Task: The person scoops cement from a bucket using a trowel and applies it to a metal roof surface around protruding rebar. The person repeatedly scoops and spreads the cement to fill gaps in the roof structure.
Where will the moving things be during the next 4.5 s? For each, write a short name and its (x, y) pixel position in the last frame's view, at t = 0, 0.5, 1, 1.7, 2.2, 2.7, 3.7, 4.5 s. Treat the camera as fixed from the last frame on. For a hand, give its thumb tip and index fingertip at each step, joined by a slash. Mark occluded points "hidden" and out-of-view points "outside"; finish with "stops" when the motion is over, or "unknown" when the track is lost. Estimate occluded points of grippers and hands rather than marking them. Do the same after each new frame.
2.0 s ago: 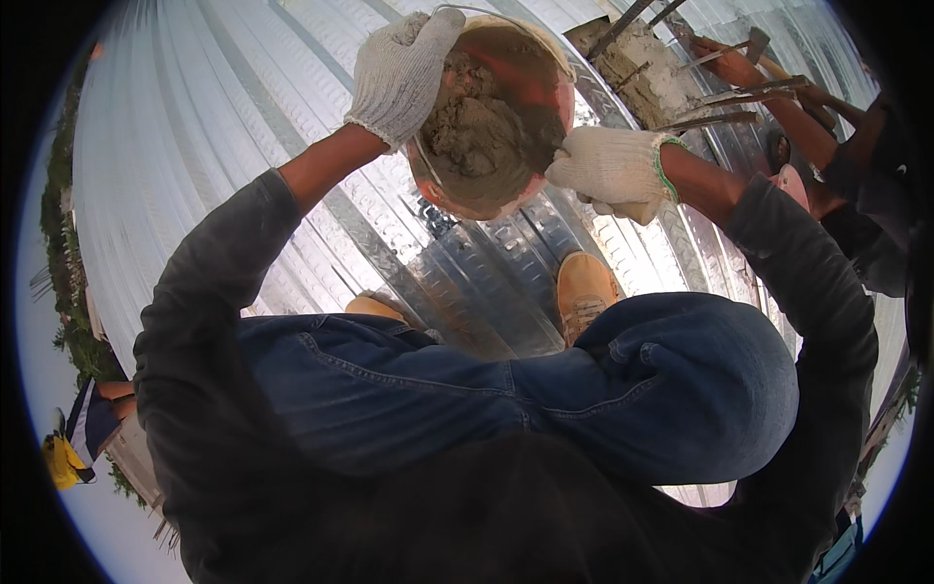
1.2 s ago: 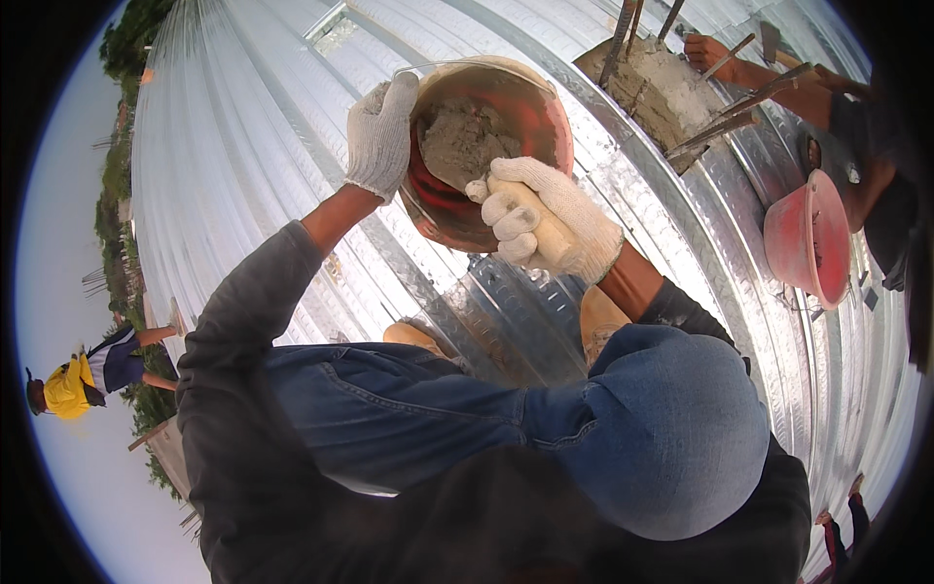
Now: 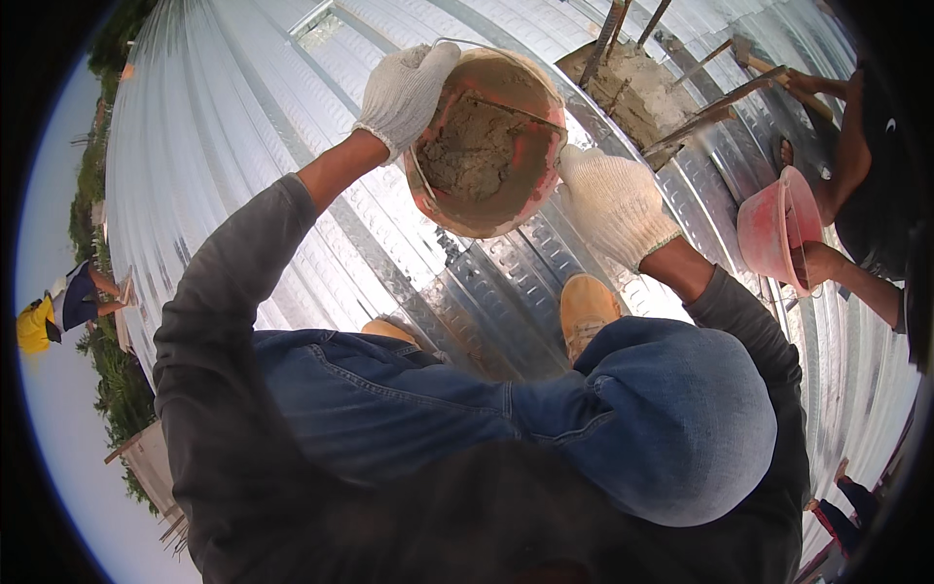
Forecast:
wooden-handled trowel: (525, 117) (493, 194) (543, 154) (482, 196) (564, 198) (702, 217) (642, 113) (660, 140)
left hand: (450, 50)/(447, 80) (456, 70)/(445, 95) (461, 67)/(449, 101) (465, 63)/(453, 96) (429, 55)/(436, 79) (417, 55)/(426, 73) (432, 46)/(438, 70) (437, 47)/(441, 72)
right hand: (565, 203)/(570, 187) (531, 230)/(541, 229) (587, 209)/(604, 202) (516, 231)/(535, 242) (616, 255)/(618, 276) (723, 278)/(721, 306) (668, 165)/(672, 163) (690, 202)/(694, 190)

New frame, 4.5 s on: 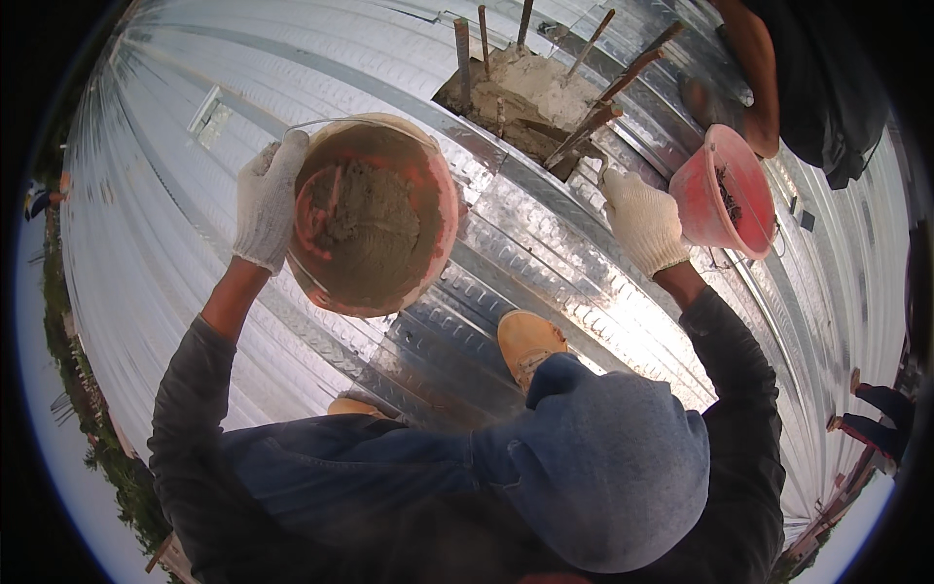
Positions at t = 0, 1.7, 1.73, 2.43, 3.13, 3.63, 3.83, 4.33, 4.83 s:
orange cement bucket: (374, 215) (376, 221) (376, 221) (378, 220) (383, 231) (371, 210) stops
wooden-handled trowel: (566, 142) (579, 130) (575, 125) (604, 236) (416, 250) (412, 233) (482, 215) (626, 231) (595, 131)
left hand: (298, 134)/(314, 153) (306, 132)/(322, 152) (307, 134)/(322, 154) (317, 134)/(329, 159) (353, 143)/(351, 167) (306, 122)/(321, 148) (307, 122)/(322, 144) (297, 122)/(313, 135) (291, 122)/(306, 137)
right hand: (614, 198)/(616, 184) (628, 197)/(633, 184) (620, 194)/(628, 183) (619, 298)/(633, 287) (466, 275)/(480, 263) (479, 273)/(503, 275) (550, 268)/(563, 278) (669, 291)/(676, 312) (631, 183)/(641, 201)

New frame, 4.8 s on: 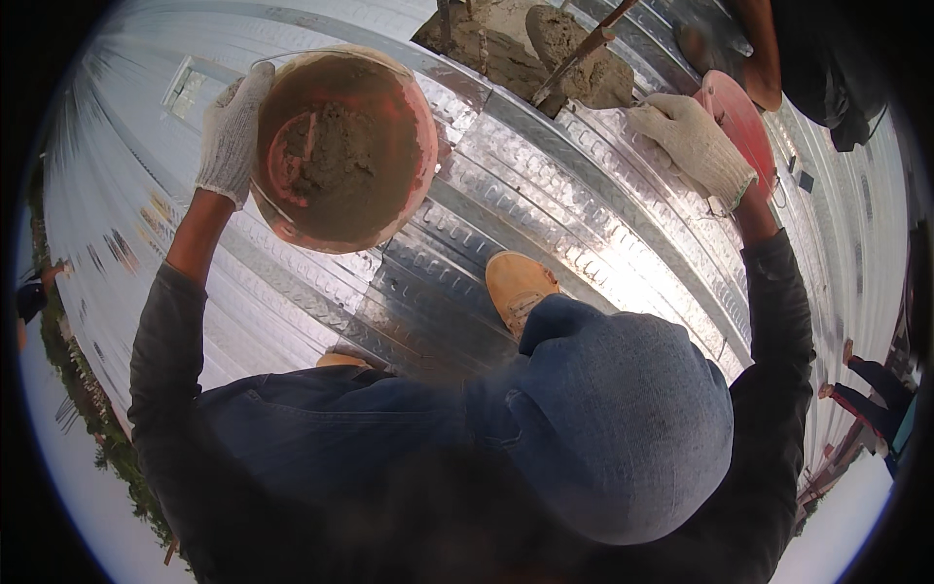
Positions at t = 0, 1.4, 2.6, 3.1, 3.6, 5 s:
orange cement bucket: (344, 149) (351, 151) (352, 151) (354, 151) (352, 150) (392, 158)
wooden-handled trowel: (588, 66) (534, 35) (493, 34) (529, 64) (610, 66) (428, 122)
left hand: (264, 68)/(281, 83) (278, 65)/(293, 80) (283, 64)/(298, 83) (276, 69)/(294, 86) (277, 70)/(294, 90) (343, 59)/(349, 90)
right hand: (627, 119)/(638, 139) (578, 89)/(584, 64) (553, 70)/(549, 57) (577, 119)/(581, 104) (626, 142)/(638, 121) (497, 179)/(489, 146)

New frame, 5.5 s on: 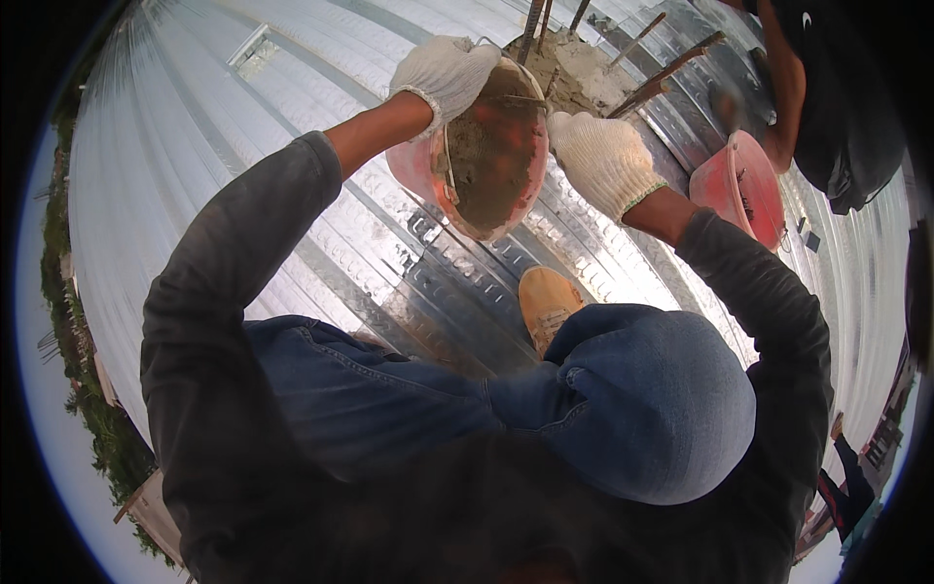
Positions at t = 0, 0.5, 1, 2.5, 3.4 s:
orange cement bucket: (474, 149) (474, 153) (481, 177) (421, 155) (437, 152)
wooden-handled trowel: (518, 101) (507, 134) (509, 169) (441, 124) (466, 111)
left hand: (489, 56)/(472, 71) (505, 64)/(482, 76) (494, 100)/(488, 99) (362, 75)/(370, 98) (400, 65)/(402, 83)
right hand: (559, 154)/(562, 139) (554, 191)/(554, 176) (544, 198)/(558, 193) (495, 189)/(499, 166) (511, 190)/(511, 171)

